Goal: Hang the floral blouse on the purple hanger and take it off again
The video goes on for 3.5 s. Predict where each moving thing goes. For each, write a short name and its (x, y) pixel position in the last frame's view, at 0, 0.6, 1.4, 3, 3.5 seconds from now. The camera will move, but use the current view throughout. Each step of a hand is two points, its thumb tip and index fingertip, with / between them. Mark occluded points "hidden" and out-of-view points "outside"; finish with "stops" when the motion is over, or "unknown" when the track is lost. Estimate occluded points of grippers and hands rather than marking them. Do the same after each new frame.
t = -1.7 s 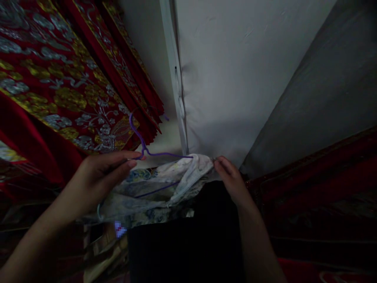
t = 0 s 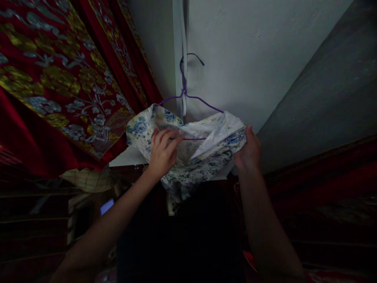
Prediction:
floral blouse: (188, 157) (188, 157) (183, 151) (173, 150) (195, 163)
left hand: (174, 148)/(184, 138) (168, 155)/(168, 155) (183, 189)/(184, 179) (120, 120)/(125, 126) (172, 174)/(171, 175)
right hand: (248, 124)/(242, 127) (231, 147)/(242, 144) (179, 179)/(181, 192) (193, 156)/(193, 167) (187, 181)/(193, 193)

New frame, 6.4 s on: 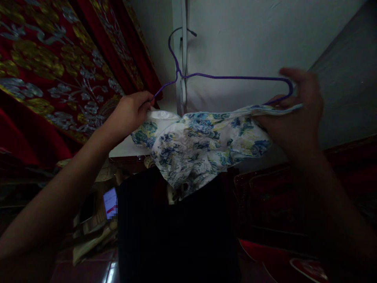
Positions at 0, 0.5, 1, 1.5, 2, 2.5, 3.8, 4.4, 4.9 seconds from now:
floral blouse: (194, 149) (194, 141) (187, 144) (183, 143) (150, 189) (192, 155) (177, 141) (185, 143) (181, 141)
purple wire hanger: (183, 83) (176, 82) (179, 85) (142, 89) (130, 152) (211, 72) (188, 80) stops
left hand: (149, 104)/(155, 107) (153, 95)/(156, 96) (146, 94)/(153, 92) (137, 69)/(147, 95) (121, 110)/(109, 155) (151, 129)/(155, 108) (169, 168)/(169, 163) (181, 169)/(183, 166) (172, 168)/(174, 168)

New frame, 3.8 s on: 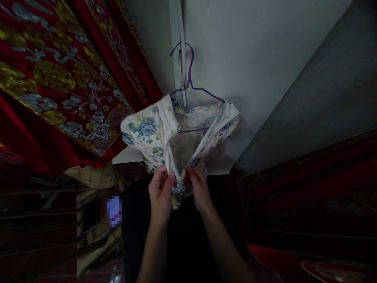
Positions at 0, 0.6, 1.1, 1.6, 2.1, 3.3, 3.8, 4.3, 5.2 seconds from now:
floral blouse: (180, 145) (187, 147) (183, 145) (183, 145) (190, 145) (189, 144) (191, 145) (176, 143) (187, 189)
left hand: (173, 172)/(173, 167) (184, 172)/(187, 169) (175, 172)/(177, 172) (177, 174)/(179, 173) (187, 168)/(186, 170) (182, 99)/(182, 100) (195, 117)/(196, 118) (107, 117)/(121, 121) (186, 170)/(189, 173)
right hand: (188, 166)/(187, 177) (187, 167)/(186, 176) (185, 144)/(187, 153) (192, 150)/(191, 158) (184, 163)/(185, 169) (195, 122)/(196, 130) (196, 115)/(195, 124) (190, 158)/(192, 165) (186, 179)/(174, 174)

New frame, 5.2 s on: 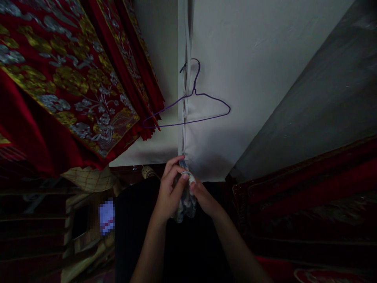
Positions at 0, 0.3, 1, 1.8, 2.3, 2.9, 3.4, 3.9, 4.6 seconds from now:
floral blouse: (187, 193) (192, 180) (187, 168) (183, 165) (197, 155) (190, 153) (205, 145) (160, 192) (176, 177)
purple wire hanger: (193, 98) (193, 98) (193, 98) (201, 100) (191, 99) (195, 100) (219, 78) (155, 164) (158, 135)
left hand: (187, 174)/(189, 177) (182, 180)/(181, 186) (152, 163)/(149, 164) (159, 121)/(168, 112) (152, 112)/(155, 112) (140, 118)/(141, 119) (164, 118)/(166, 105) (158, 164)/(165, 156) (150, 128)/(145, 117)
right hand: (187, 182)/(174, 178) (193, 156)/(188, 149) (211, 135)/(214, 139) (209, 145)/(208, 140) (245, 134)/(247, 132) (258, 116)/(237, 125) (271, 131)/(268, 138) (197, 167)/(197, 147) (215, 134)/(209, 139)

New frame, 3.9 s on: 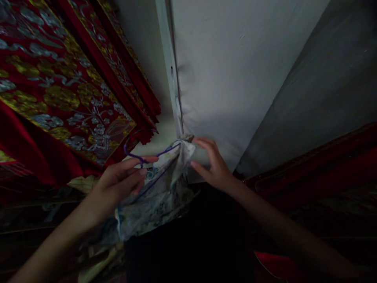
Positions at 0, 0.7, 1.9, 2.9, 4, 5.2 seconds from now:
floral blouse: (153, 197) (172, 180) (188, 158) (184, 153) (186, 153) (180, 156)
purple wire hanger: (144, 171) (145, 141) (170, 108) stops
left hand: (149, 169)/(157, 160) (142, 134)/(137, 125) (183, 175)/(177, 185) (186, 184)/(184, 179) (171, 142)/(173, 143) (165, 128)/(167, 132)
right hand: (192, 168)/(190, 148) (207, 133)/(204, 139) (237, 128)/(242, 124) (184, 187)/(186, 189) (186, 187)/(191, 192) (171, 113)/(176, 124)

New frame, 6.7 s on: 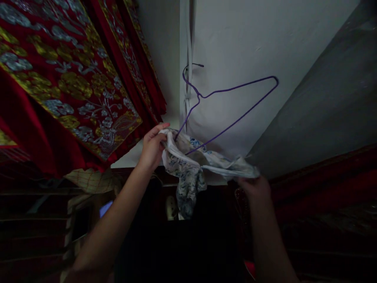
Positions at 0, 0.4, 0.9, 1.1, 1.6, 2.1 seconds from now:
floral blouse: (191, 169) (168, 197) (182, 220) (192, 198) (179, 176) (182, 169)
left hand: (166, 138)/(167, 125) (153, 183)/(146, 172) (187, 187)/(188, 177) (184, 189)/(187, 175) (153, 186)/(156, 187) (144, 147)/(146, 148)

